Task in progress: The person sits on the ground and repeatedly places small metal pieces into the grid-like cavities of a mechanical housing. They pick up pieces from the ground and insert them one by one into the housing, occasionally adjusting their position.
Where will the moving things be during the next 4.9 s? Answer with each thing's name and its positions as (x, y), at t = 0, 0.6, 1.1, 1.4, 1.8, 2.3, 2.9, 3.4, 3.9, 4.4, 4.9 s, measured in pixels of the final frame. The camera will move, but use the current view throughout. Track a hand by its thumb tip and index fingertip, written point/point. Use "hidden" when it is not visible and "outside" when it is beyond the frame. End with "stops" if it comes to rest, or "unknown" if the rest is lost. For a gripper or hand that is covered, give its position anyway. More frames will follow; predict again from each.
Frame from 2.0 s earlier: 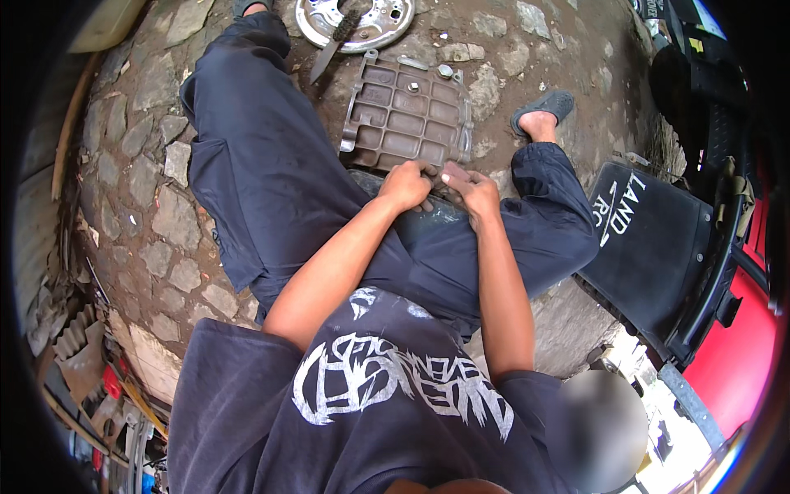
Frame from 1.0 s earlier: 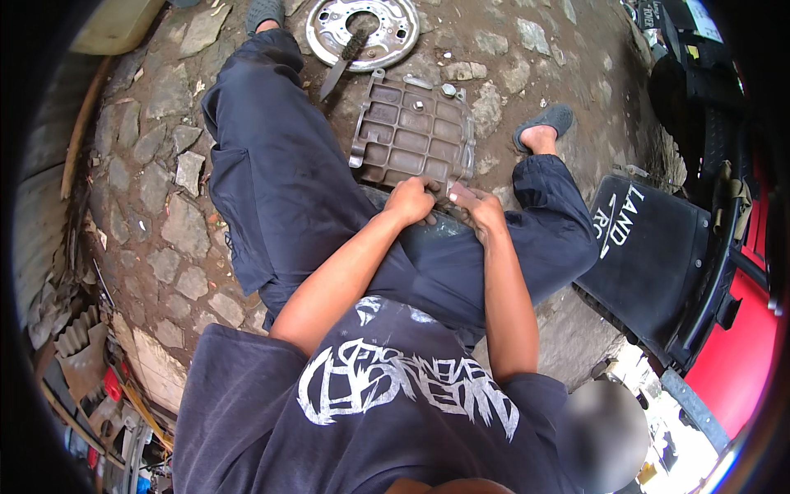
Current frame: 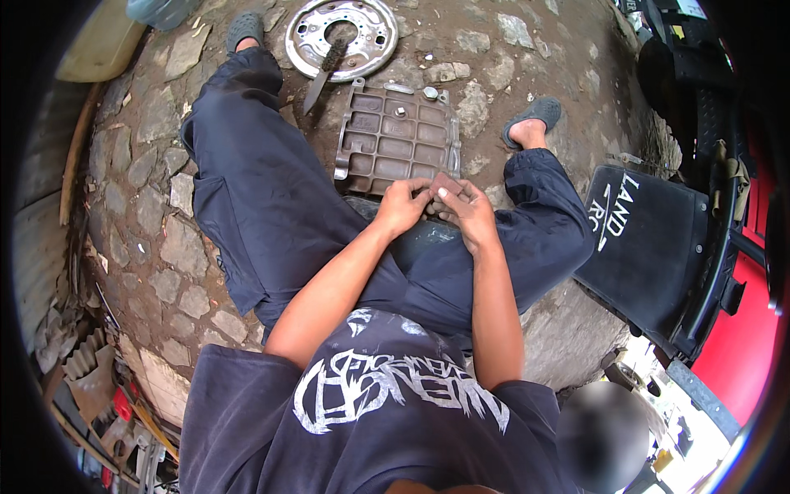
small reddish-brown piece of sandpaper: (443, 185) (438, 180) (437, 182) (445, 176) (464, 173) (452, 168) (450, 173) (445, 165) (483, 160) (454, 172) (427, 174)
left hand: (431, 192)/(436, 187) (425, 176)/(424, 176) (426, 175)/(422, 177) (427, 177)/(420, 181) (431, 186)/(422, 184) (433, 192)/(425, 190) (429, 194)/(422, 189) (420, 192)/(411, 187) (420, 179)/(416, 175) (416, 164)/(415, 158) (423, 168)/(430, 167)
right hand: (442, 188)/(442, 184) (428, 186)/(437, 179) (426, 185)/(433, 172) (443, 179)/(444, 169) (458, 171)/(461, 164) (448, 168)/(454, 162) (445, 174)/(449, 168) (443, 169)/(447, 163) (481, 156)/(478, 152) (457, 168)/(450, 160) (440, 169)/(433, 154)

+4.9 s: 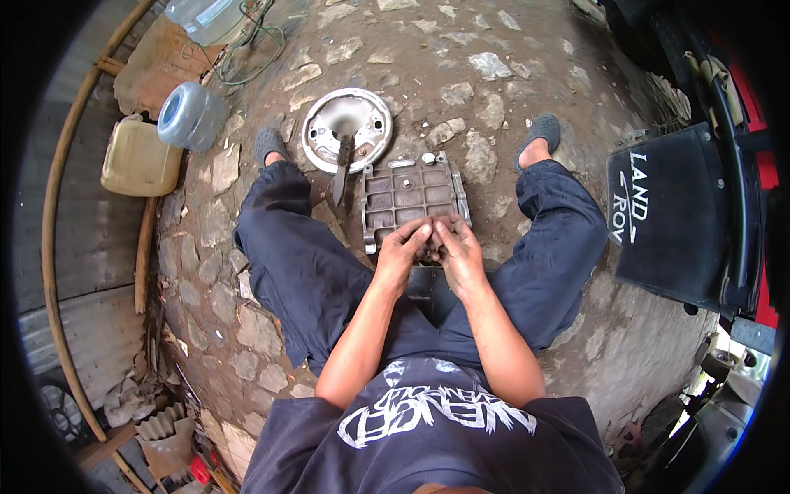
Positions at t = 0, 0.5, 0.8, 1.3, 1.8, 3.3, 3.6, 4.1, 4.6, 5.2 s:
small reddish-brown piece of sandpaper: (434, 230) (429, 227) (421, 225) (416, 223) (418, 236) (433, 216) (437, 219) (436, 214) stops
left hand: (428, 226)/(437, 223) (417, 227)/(411, 220) (420, 230)/(418, 221) (416, 222)/(421, 214) (419, 226)/(418, 226) (445, 218)/(439, 212) (450, 219)/(443, 214) (447, 218)/(439, 215) (457, 215)/(447, 216) (450, 216)/(444, 210)
right hand: (441, 223)/(436, 212) (433, 225)/(443, 211) (427, 231)/(433, 218) (425, 231)/(428, 220) (454, 217)/(460, 204) (472, 190)/(450, 199) (477, 192)/(456, 200) (473, 192)/(454, 200) (477, 191)/(465, 206) (471, 190)/(460, 206)

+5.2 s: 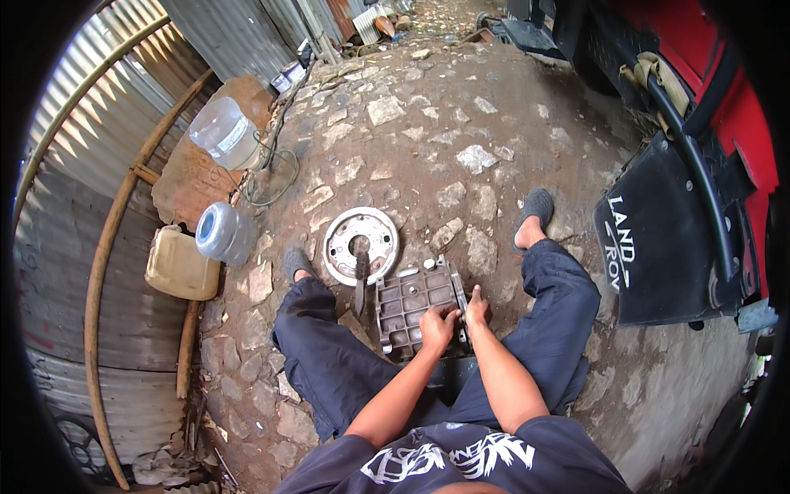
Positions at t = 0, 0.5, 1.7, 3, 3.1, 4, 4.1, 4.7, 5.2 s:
left hand: (458, 311)/(452, 307) (457, 314)/(453, 310) (460, 314)/(450, 315) (449, 319)/(439, 324) (453, 310)/(444, 313) (452, 315)/(447, 320) (459, 320)/(454, 323) (456, 318)/(450, 322) (455, 308)/(450, 311)
right hand: (476, 283)/(472, 299) (482, 282)/(477, 297) (479, 282)/(472, 301) (478, 283)/(462, 298) (483, 280)/(465, 290) (480, 285)/(469, 293) (483, 285)/(475, 291) (484, 284)/(486, 287) (485, 283)/(483, 285)

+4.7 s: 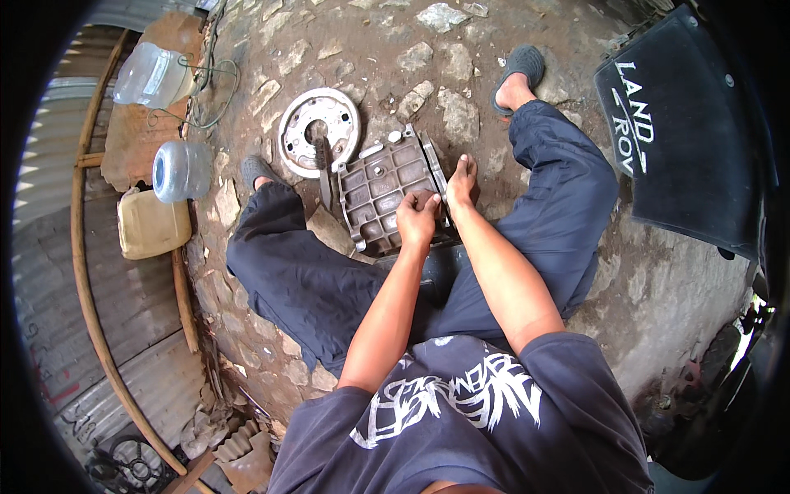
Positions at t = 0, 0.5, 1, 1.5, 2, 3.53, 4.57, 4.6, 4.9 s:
small reddish-brown piece of sandpaper: (423, 198) (423, 186) (420, 192) (425, 197) (396, 200) (384, 200) (418, 211) (419, 218) (425, 243)
left hand: (436, 197)/(430, 203) (433, 185)/(428, 189) (433, 191)/(425, 197) (439, 190)/(428, 196) (409, 195)/(407, 196) (372, 202)/(372, 190) (406, 219)/(406, 216) (408, 225)/(408, 224) (417, 246)/(424, 241)
right hand: (465, 154)/(469, 156) (467, 152)/(466, 155) (466, 153)/(463, 158) (467, 152)/(461, 158) (468, 149)/(471, 155) (388, 205)/(390, 187) (419, 208)/(418, 203) (420, 214)/(418, 209) (431, 239)/(423, 231)

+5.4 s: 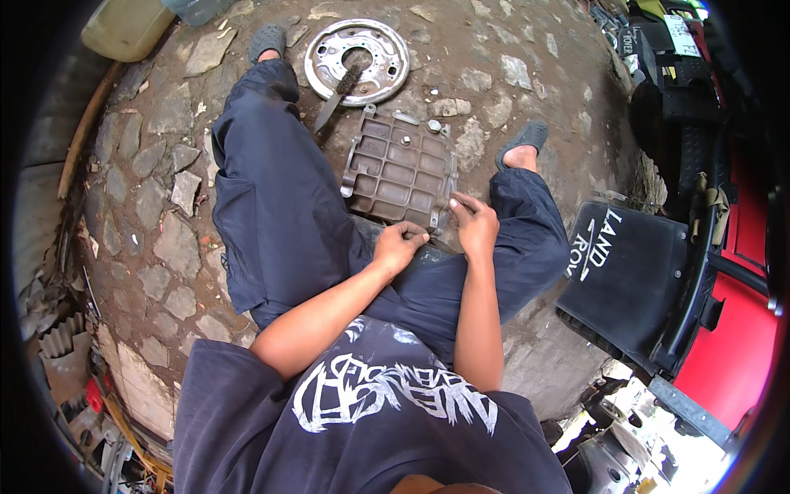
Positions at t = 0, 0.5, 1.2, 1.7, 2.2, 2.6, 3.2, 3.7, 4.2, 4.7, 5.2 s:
small reddish-brown piece of sandpaper: (458, 201) (452, 199) (447, 202) (438, 204) (440, 202) (442, 204) (443, 206) (448, 206) (451, 211) (424, 220) (404, 199)
left hand: (425, 238)/(422, 236) (427, 239)/(423, 237) (420, 227)/(419, 227) (422, 226)/(422, 226) (416, 223)/(416, 221) (414, 219)/(415, 218) (414, 218)/(414, 218) (410, 217)/(411, 216) (414, 213)/(417, 219) (417, 214)/(412, 210) (415, 199)/(404, 198)
right hand: (455, 202)/(458, 194) (447, 198)/(453, 194) (443, 199)/(448, 194) (434, 205)/(439, 199) (435, 202)/(442, 198) (436, 207)/(442, 202) (437, 206)/(441, 200) (444, 199)/(450, 198) (449, 205)/(453, 199) (413, 229)/(422, 204) (483, 175)/(485, 169)

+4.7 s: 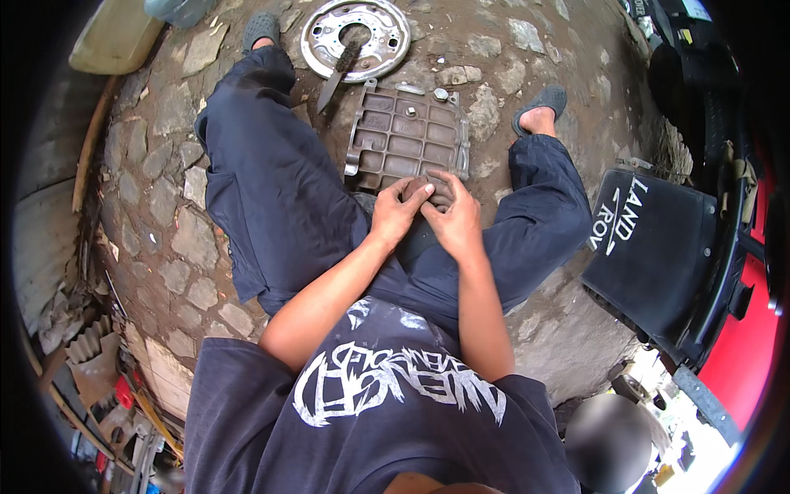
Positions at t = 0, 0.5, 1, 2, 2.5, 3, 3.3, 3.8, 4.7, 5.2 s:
small reddish-brown piece of sandpaper: (434, 193) (414, 173) (427, 174) (432, 160) (435, 127) (434, 139) (451, 126) (458, 123) (477, 129) (486, 191)
left hand: (427, 187)/(423, 184) (425, 172)/(414, 171) (436, 174)/(431, 169) (432, 152)/(428, 145) (435, 120)/(428, 109) (440, 127)/(441, 114) (436, 123)/(441, 105) (455, 139)/(452, 115) (467, 143)/(458, 121) (429, 197)/(430, 186)
right hand: (422, 203)/(431, 176) (495, 143)/(498, 136) (487, 133)/(481, 122) (497, 132)/(502, 121) (443, 135)/(443, 111) (447, 139)/(444, 126) (457, 123)/(457, 109) (466, 128)/(470, 107) (494, 128)/(488, 121) (486, 182)/(481, 173)

